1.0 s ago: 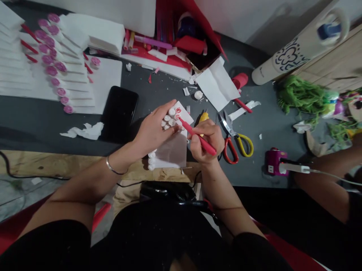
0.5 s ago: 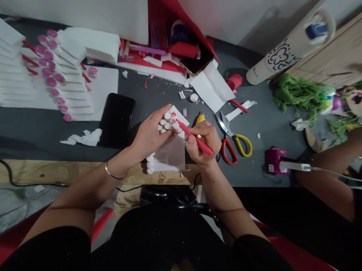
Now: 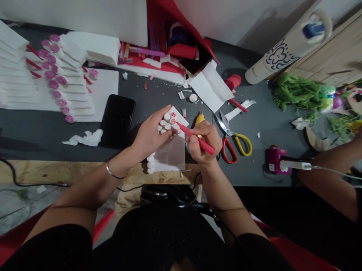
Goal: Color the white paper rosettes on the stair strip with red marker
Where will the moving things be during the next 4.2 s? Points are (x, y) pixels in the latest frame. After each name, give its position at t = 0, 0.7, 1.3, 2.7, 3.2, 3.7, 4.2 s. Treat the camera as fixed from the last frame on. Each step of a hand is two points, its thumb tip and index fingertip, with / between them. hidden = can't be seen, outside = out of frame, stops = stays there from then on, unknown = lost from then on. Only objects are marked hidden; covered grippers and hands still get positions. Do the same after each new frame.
red marker: (197, 139) (190, 139) (192, 137) (198, 140) (195, 137) (197, 137) (198, 140)

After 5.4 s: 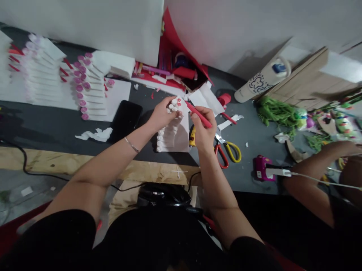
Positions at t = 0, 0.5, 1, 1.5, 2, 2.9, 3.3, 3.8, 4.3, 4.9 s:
red marker: (199, 115) (222, 78) (219, 82) (224, 81) (226, 83) (232, 81) (228, 83) (222, 83) stops
white paper stair strip with rosettes: (175, 126) (179, 101) (176, 105) stops
left hand: (180, 114)/(177, 99) (188, 90)/(190, 67) (187, 90)/(189, 60) (189, 91)/(190, 61) (188, 90)/(187, 60) (190, 91)/(187, 61) (189, 93)/(188, 63) (193, 93)/(189, 62) stops
right hand: (193, 116)/(193, 111) (214, 73)/(213, 72) (215, 75)/(207, 78) (218, 71)/(212, 77) (218, 70)/(210, 77) (225, 69)/(217, 77) (219, 71)/(211, 77) (217, 72)/(207, 79) stops

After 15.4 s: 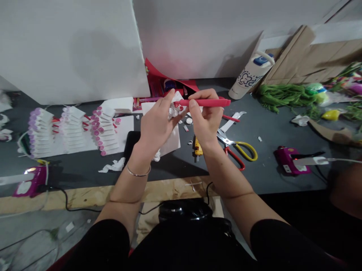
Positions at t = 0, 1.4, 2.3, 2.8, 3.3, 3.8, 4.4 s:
red marker: (204, 102) (203, 104) (207, 100) (210, 100) (213, 99) (210, 98) (208, 101)
right hand: (192, 101)/(188, 102) (189, 103)/(186, 105) (197, 97)/(192, 100) (196, 97)/(191, 100) (200, 95)/(195, 99) (199, 96)/(194, 99) (196, 99)/(192, 100)

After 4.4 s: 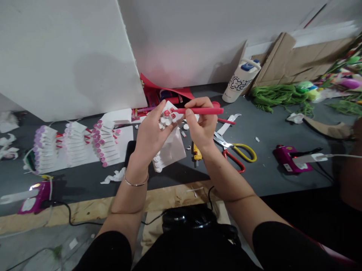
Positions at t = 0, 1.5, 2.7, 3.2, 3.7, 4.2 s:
red marker: (200, 111) (197, 118) hidden (207, 100) (198, 108) (228, 98)
white paper stair strip with rosettes: (170, 136) (171, 137) (172, 139) (174, 139) (181, 138) (188, 128)
left hand: (181, 122)/(170, 101) (179, 122)/(169, 101) (179, 122)/(168, 101) (180, 123)/(170, 102) (178, 120)/(166, 107) (189, 130)/(169, 93)
right hand: (188, 110)/(185, 110) (182, 117)/(180, 116) unknown

